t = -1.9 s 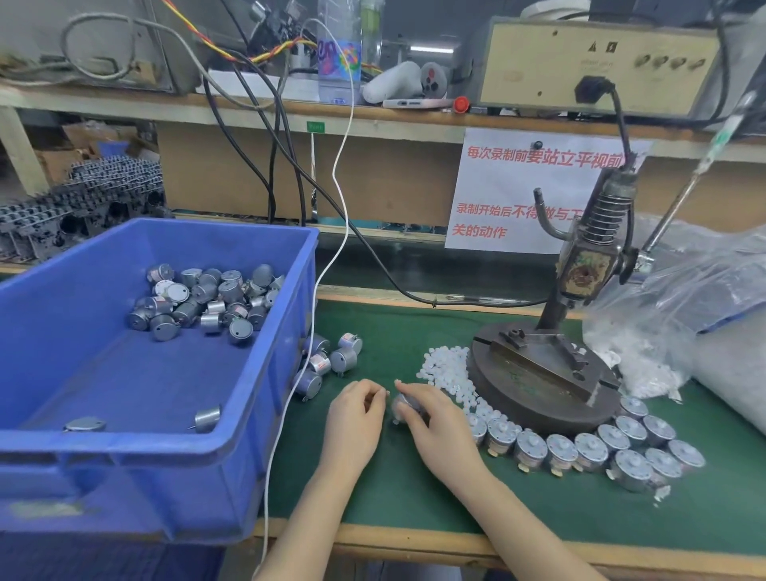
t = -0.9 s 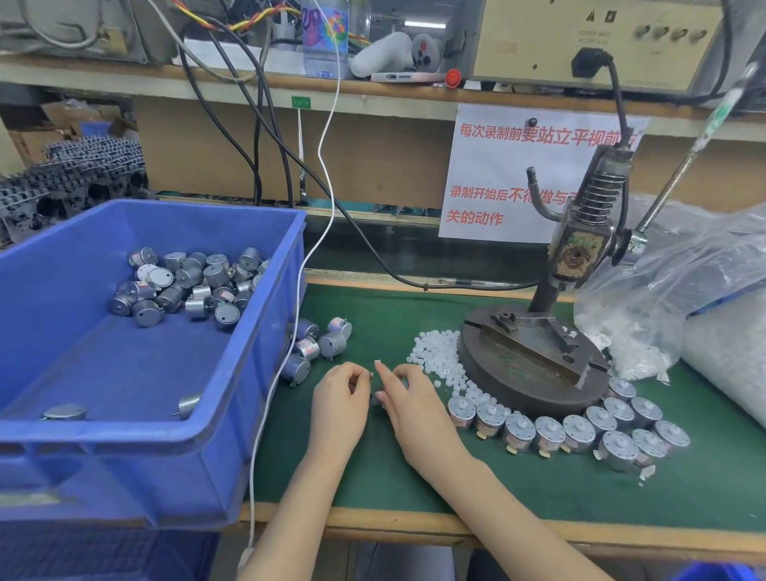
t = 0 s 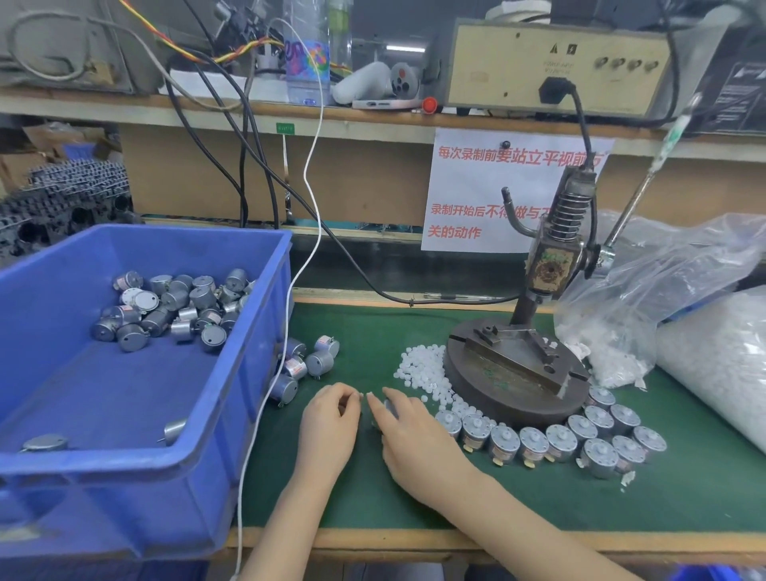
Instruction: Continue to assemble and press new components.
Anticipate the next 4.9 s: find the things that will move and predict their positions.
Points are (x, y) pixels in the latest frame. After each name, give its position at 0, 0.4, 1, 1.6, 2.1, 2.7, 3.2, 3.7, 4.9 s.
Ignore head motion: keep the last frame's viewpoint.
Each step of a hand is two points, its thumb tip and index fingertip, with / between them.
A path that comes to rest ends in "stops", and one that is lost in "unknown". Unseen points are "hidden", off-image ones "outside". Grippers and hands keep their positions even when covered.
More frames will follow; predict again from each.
small silver motor: hidden (430, 390) (524, 341) (522, 340) (522, 340) (522, 340) (522, 347) (681, 435) (659, 470)
metal press lever: (650, 175) (650, 175) (650, 175) (650, 175) (672, 172) (648, 176) stops
left hand: (352, 392)/(361, 399) (365, 389)/(368, 397) (435, 389)/(429, 385) (429, 389)/(424, 390) (431, 390)/(427, 391) (428, 393)/(420, 395) (425, 392)/(419, 399) (421, 388)/(419, 395) (372, 417)/(373, 418)
right hand: (389, 424)/(369, 378) (427, 392)/(419, 369) (512, 341)/(529, 329) (552, 321)/(603, 277) (607, 216)/(622, 196) (570, 330)/(573, 305) (508, 344)/(518, 326) (643, 422)/(657, 410) (373, 381)/(370, 352)

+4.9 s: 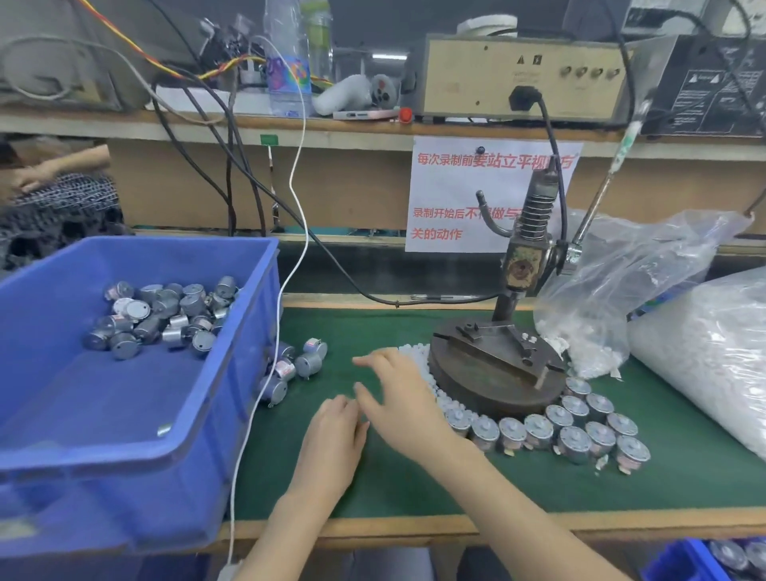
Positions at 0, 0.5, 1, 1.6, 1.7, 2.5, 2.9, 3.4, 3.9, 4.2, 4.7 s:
small silver motor: (308, 364) (304, 368) (342, 355) (364, 399) (361, 401) (364, 401) (354, 401) (357, 397) (457, 348) (501, 338) (502, 334)
left hand: (359, 414)/(361, 415) (354, 402)/(362, 388) (360, 401)/(368, 401) (343, 402)/(352, 400) (334, 400)/(345, 394) (323, 400)/(333, 389) (321, 403)/(334, 395) (330, 402)/(337, 396) (332, 405)/(343, 401) (328, 387)/(333, 379) (387, 374)/(388, 364)
right hand: (358, 378)/(355, 351) (313, 362)/(301, 356) (329, 358)/(341, 340) (365, 386)/(365, 358) (362, 388)/(360, 361) (343, 406)/(341, 368) (339, 411)/(333, 371) (344, 400)/(348, 373) (442, 348)/(454, 321) (486, 337)/(498, 325) (488, 336)/(508, 324)

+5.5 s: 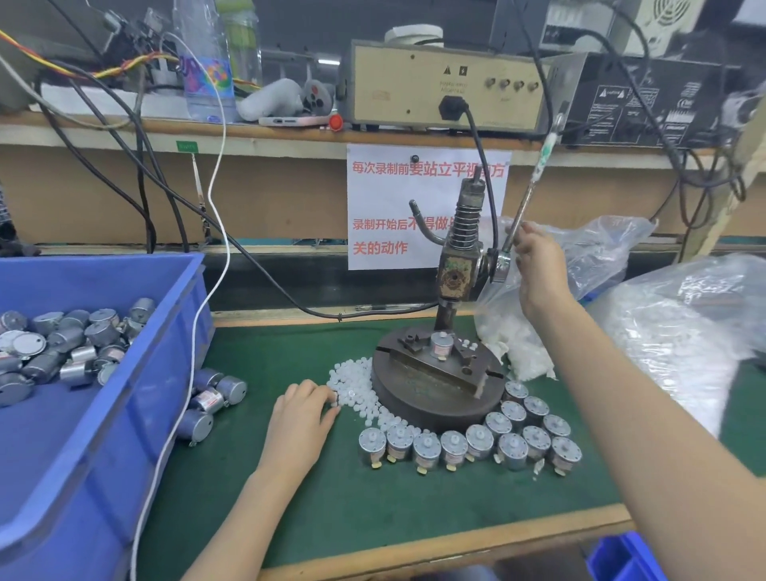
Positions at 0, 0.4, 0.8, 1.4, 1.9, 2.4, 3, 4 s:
small silver motor: (442, 345) (442, 345) (442, 345) (468, 389) (503, 467) stops
small silver motor: (231, 389) (231, 389) (231, 389) (231, 389) (231, 389) (231, 389) (229, 390) (303, 428)
metal press lever: (534, 180) (552, 226) (532, 183) stops
left hand: (338, 397)/(333, 394) (340, 398)/(333, 398) (338, 399)/(331, 399) (335, 398)/(331, 401) (334, 409)/(329, 415) (292, 446)/(299, 451) (291, 440)/(288, 448) (260, 435)/(277, 424)
right hand: (513, 256)/(509, 227) (499, 242)/(505, 248) (475, 321)/(488, 298) (450, 389)/(457, 367) (482, 495)/(491, 459) (291, 417)/(287, 391) (224, 405)/(229, 370) (293, 418)/(285, 409)

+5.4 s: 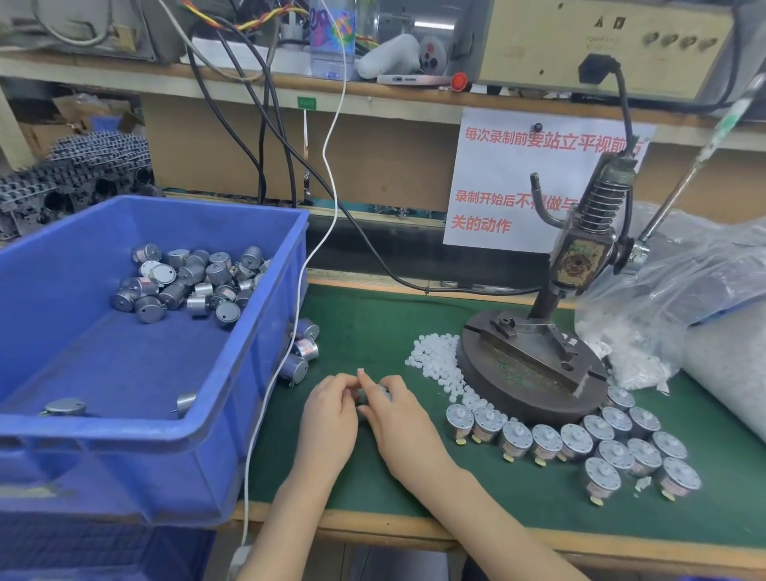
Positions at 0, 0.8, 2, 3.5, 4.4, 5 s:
small silver motor: (378, 393) (462, 355) (539, 333) (541, 333) (565, 476) (567, 472)
left hand: (340, 388)/(360, 383) (369, 379)/(379, 376) (431, 372)/(430, 373) (431, 371)/(424, 372) (386, 396)/(397, 392) (383, 400)/(388, 393)
right hand: (359, 401)/(355, 361) (434, 358)/(445, 339) (525, 328)/(557, 312) (538, 338)/(545, 323) (542, 495)/(570, 474) (432, 397)/(433, 362)

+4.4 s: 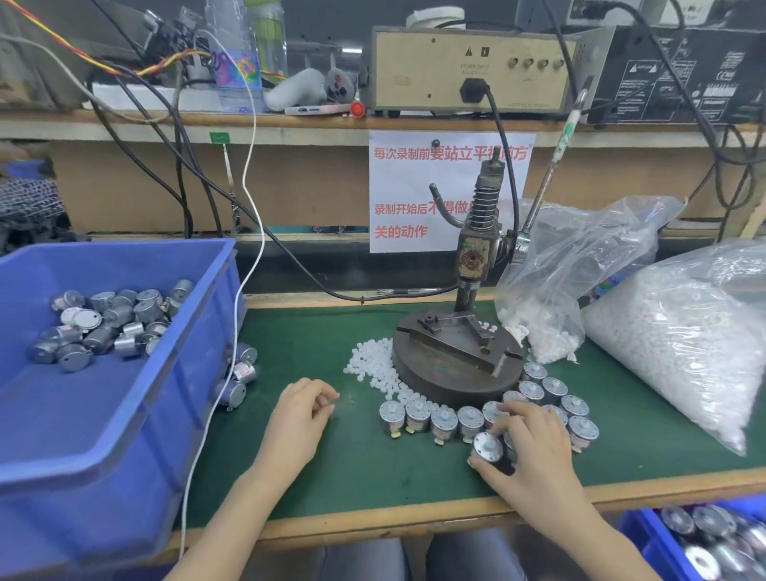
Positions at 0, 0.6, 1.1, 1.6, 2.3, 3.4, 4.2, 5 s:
small silver motor: (243, 373) (243, 373) (255, 366) (268, 360) (326, 402) (318, 410) (305, 404) (442, 323)
left hand: (326, 405)/(335, 399) (321, 409)/(326, 402) (310, 412)/(315, 387) (318, 409)/(327, 411) (287, 400)/(303, 392) (284, 400)/(301, 391) (284, 402)/(302, 394) (290, 405)/(305, 393)
right hand: (472, 470)/(492, 446) (357, 396)/(357, 365) (252, 374)/(241, 360) (253, 370)/(263, 349) (326, 385)/(321, 360) (307, 409)/(305, 371) (302, 408)/(304, 372) (429, 327)/(445, 315)

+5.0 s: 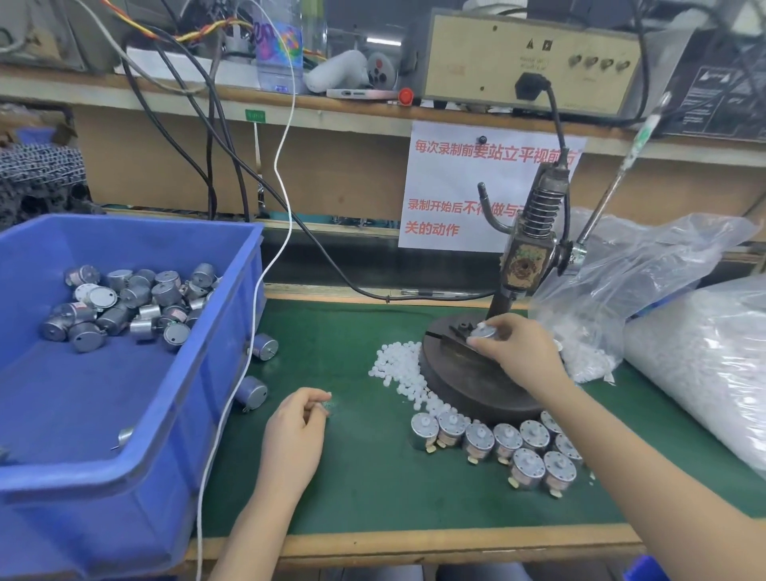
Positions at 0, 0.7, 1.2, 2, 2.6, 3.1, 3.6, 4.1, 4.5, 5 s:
small silver motor: (483, 333) (497, 333) (499, 336) (500, 336) (498, 429) (496, 463) hidden hidden hidden hidden
small silver motor: (263, 346) (263, 346) (263, 346) (263, 346) (263, 346) (263, 346) (263, 346) (263, 346) (259, 343) (308, 352)
left hand: (314, 406)/(330, 395) (316, 407)/(332, 400) (314, 406)/(334, 403) (311, 407)/(332, 402) (309, 407)/(330, 404) (345, 401)/(357, 395) (403, 381)/(398, 379) (345, 407)/(337, 415) (332, 408)/(327, 415) (344, 415)/(339, 418)
right hand: (467, 335)/(482, 324) (485, 329)/(527, 304) (595, 213)/(605, 189) (496, 340)/(514, 316) (481, 436)/(484, 410) (490, 503)/(494, 448) (429, 414)/(422, 391) (290, 338)/(285, 318) (262, 358)/(262, 338) (291, 353)/(304, 319)

